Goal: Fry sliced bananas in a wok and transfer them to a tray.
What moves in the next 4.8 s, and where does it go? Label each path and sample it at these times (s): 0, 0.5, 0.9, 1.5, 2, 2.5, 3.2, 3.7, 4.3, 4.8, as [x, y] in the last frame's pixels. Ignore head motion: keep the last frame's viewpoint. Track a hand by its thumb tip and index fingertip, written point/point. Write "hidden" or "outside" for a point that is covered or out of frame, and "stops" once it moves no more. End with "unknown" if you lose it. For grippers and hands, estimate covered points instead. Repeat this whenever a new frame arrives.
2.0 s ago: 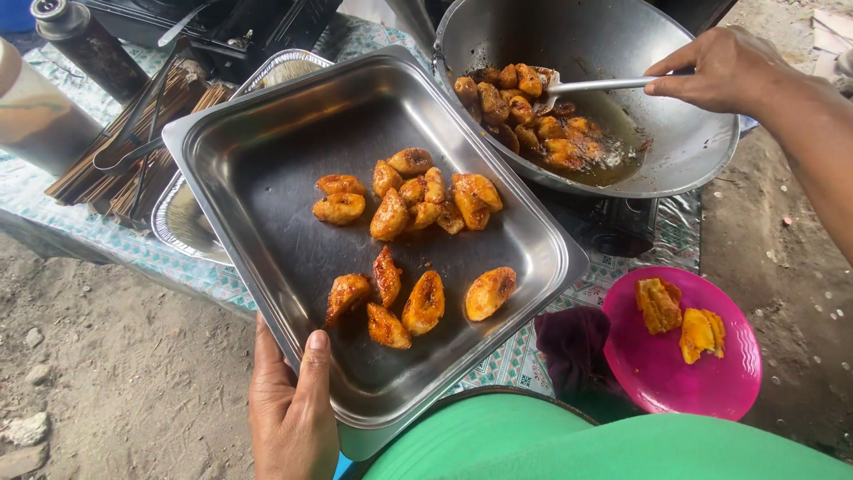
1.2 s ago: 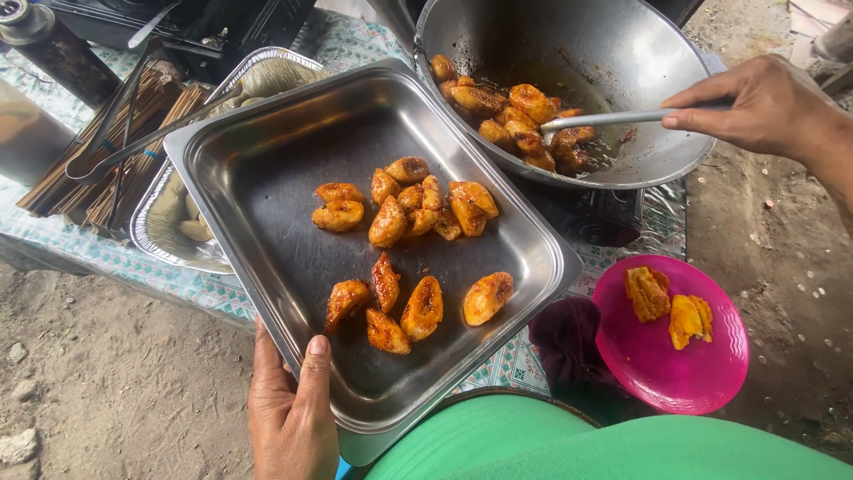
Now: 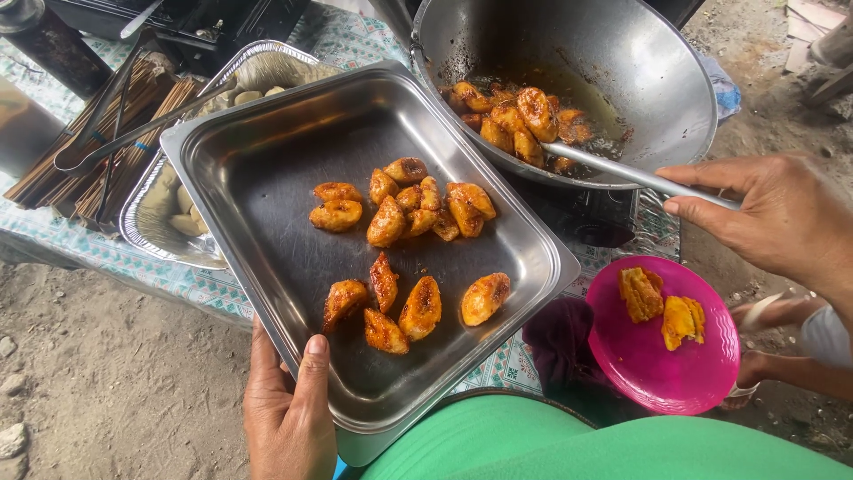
stainless steel tray: [371, 252] [370, 249] [347, 248] [369, 266] [370, 264] [370, 259] [370, 256] [372, 259] [369, 262] [361, 256]
long-handled metal ladle: [616, 168] [572, 169] [524, 189] [708, 104] [636, 143] [609, 147] [607, 168] [601, 168] [592, 151] [479, 140]
scoop of fried banana slices: [520, 125] [464, 125] [399, 238] [413, 262] stops
scoop of fried banana slices: hidden hidden hidden hidden hidden [504, 130] [492, 118] [489, 120] [475, 104] [307, 184]
right hand: [674, 211]/[665, 182] [662, 215]/[645, 182] [606, 243]/[587, 205] [756, 119]/[752, 102] [704, 157]/[689, 150] [664, 166]/[647, 153] [648, 200]/[644, 177] [639, 201]/[636, 174] [650, 192]/[636, 168] [545, 170]/[529, 145]

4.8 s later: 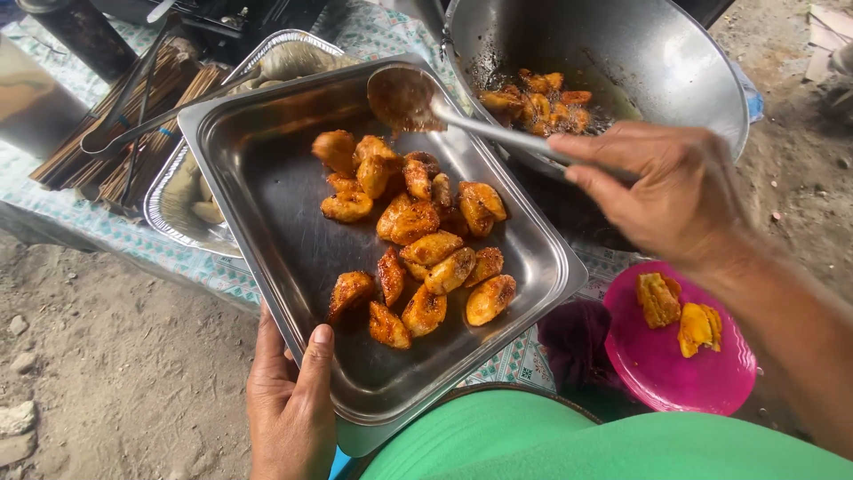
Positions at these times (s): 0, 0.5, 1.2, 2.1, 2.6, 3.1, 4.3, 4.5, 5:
stainless steel tray: [381, 248] [377, 255] [390, 259] [386, 257] [394, 256] [395, 262] [386, 256] [388, 259] [377, 256]
long-handled metal ladle: [507, 136] [700, 99] [604, 116] [602, 161] [604, 156] [602, 159] [603, 150] [566, 156] [536, 109]
scoop of fried banana slices: hidden hidden [518, 100] [509, 102] [512, 99] [510, 103] [503, 92] [455, 102] [398, 151]
right hand: [573, 169]/[558, 143] [751, 110]/[757, 95] [650, 130]/[639, 120] [650, 193]/[645, 172] [653, 191]/[650, 167] [650, 194]/[645, 168] [669, 201]/[660, 175] [630, 201]/[623, 173] [613, 152]/[609, 115]

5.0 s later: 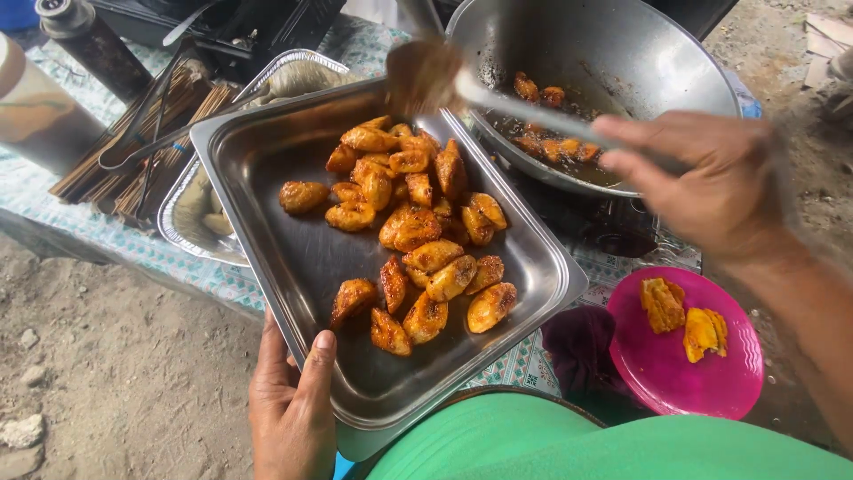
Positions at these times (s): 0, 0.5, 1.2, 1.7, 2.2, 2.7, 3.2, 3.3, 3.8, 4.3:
long-handled metal ladle: [540, 115] [717, 107] [616, 144] [598, 146] [588, 146] [587, 152] [557, 165] [562, 155] [646, 81] [625, 88]
scoop of fried banana slices: hidden hidden [525, 132] [505, 115] [499, 112] [499, 115] [440, 145] [442, 144] [424, 182] [424, 182]
right hand: [616, 154]/[611, 119] [759, 122]/[766, 107] [669, 164]/[664, 147] [643, 179]/[642, 155] [629, 182]/[628, 156] [630, 186]/[631, 164] [624, 211]/[613, 180] [635, 201]/[623, 168] [700, 112]/[701, 84] [661, 107]/[666, 89]

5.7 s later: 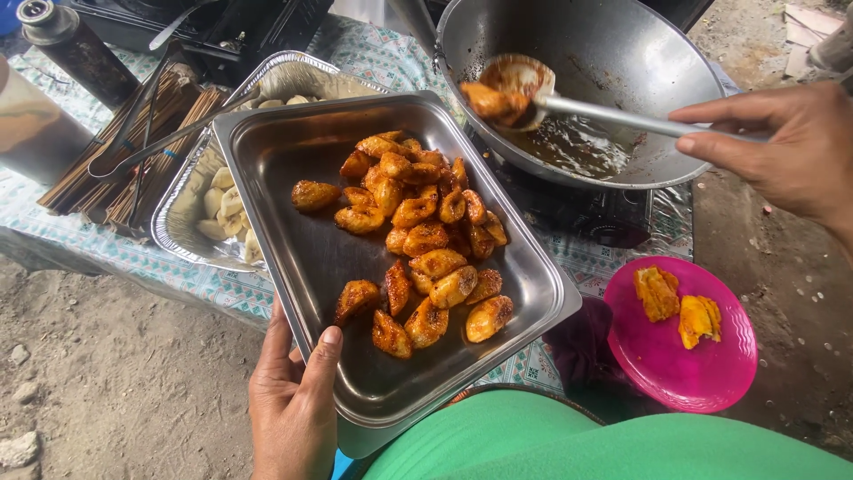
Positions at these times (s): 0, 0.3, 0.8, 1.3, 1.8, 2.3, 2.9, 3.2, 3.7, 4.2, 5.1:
stainless steel tray: [393, 267] [394, 266] [393, 267] [399, 266] [400, 266] [396, 259] [357, 279] [327, 323] [242, 457] outside outside
long-handled metal ladle: [613, 115] [596, 95] [623, 126] [616, 146] [625, 136] [588, 152] [505, 169] [511, 169] [355, 279] outside hidden
scoop of fried banana slices: [493, 101] [445, 170] [445, 170] [445, 170] [445, 170] hidden hidden hidden hidden hidden hidden
fried banana slice: hidden [534, 116] [522, 132] [511, 145] [498, 123] [434, 193] hidden hidden hidden hidden hidden
left hand: [332, 336]/[295, 287] [331, 334]/[292, 286] [331, 335]/[294, 288] [339, 331]/[301, 283] [339, 329]/[301, 282] [339, 331]/[296, 283] [326, 388]/[263, 347] [301, 441]/[250, 403] outside outside outside
right hand: [682, 145]/[678, 122] [673, 129]/[669, 99] [673, 146]/[674, 128] [677, 170]/[675, 145] [699, 171]/[693, 141] [672, 176]/[662, 141] [589, 194]/[564, 159] [597, 183]/[568, 153] [459, 273]/[426, 247] outside outside

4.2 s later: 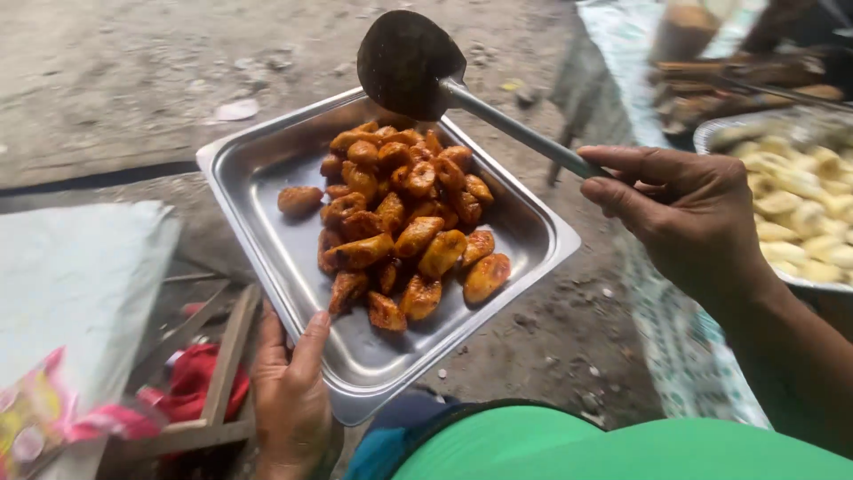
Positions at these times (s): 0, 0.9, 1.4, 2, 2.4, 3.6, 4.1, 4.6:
stainless steel tray: [386, 244] [88, 280] [28, 312] hidden hidden hidden hidden hidden
long-handled metal ladle: [500, 120] [144, 84] [186, 89] [360, 103] [675, 303] outside outside outside
plastic jar of brown sugar: [686, 32] [686, 32] [686, 32] [686, 32] [686, 32] [686, 32] [686, 32] [692, 129]
left hand: [317, 317]/[311, 278] [57, 336]/[38, 319] [35, 350]/outside [305, 245]/[314, 173] [465, 331]/[519, 260] unknown
right hand: [593, 189]/[587, 158] [241, 139]/[234, 127] [254, 131]/[253, 122] [375, 191]/[389, 176] [638, 433]/[658, 409] outside outside outside

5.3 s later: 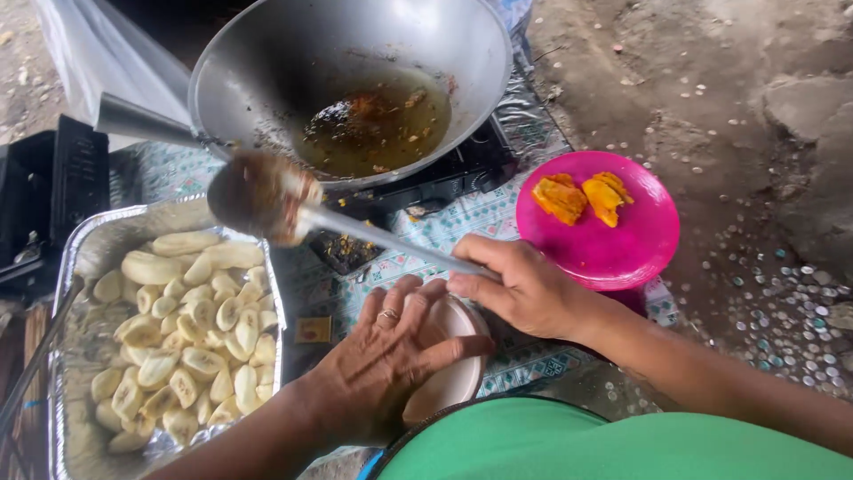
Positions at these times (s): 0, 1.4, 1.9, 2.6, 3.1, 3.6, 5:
long-handled metal ladle: [363, 232] [310, 296] [345, 245] [382, 231] [374, 231] [454, 248] [405, 311]
plastic jar of brown sugar: [460, 357] [462, 351] [399, 323] [366, 312] stops
round plastic jar lid: [440, 360] [407, 368] [387, 319] [178, 391] hidden hidden hidden
green plastic spoon: hidden hidden hidden [365, 321] [365, 321] [365, 321] [388, 341]
left hand: [416, 417]/[487, 337] [457, 403]/[370, 318] [445, 364]/[371, 260] [231, 369]/[117, 333] unknown
right hand: [455, 277]/[463, 279] [395, 314]/[397, 307] [420, 283]/[427, 271] [465, 282]/[469, 275] [451, 292]/[453, 281] [521, 334]/[521, 315] [439, 321]/[439, 311]

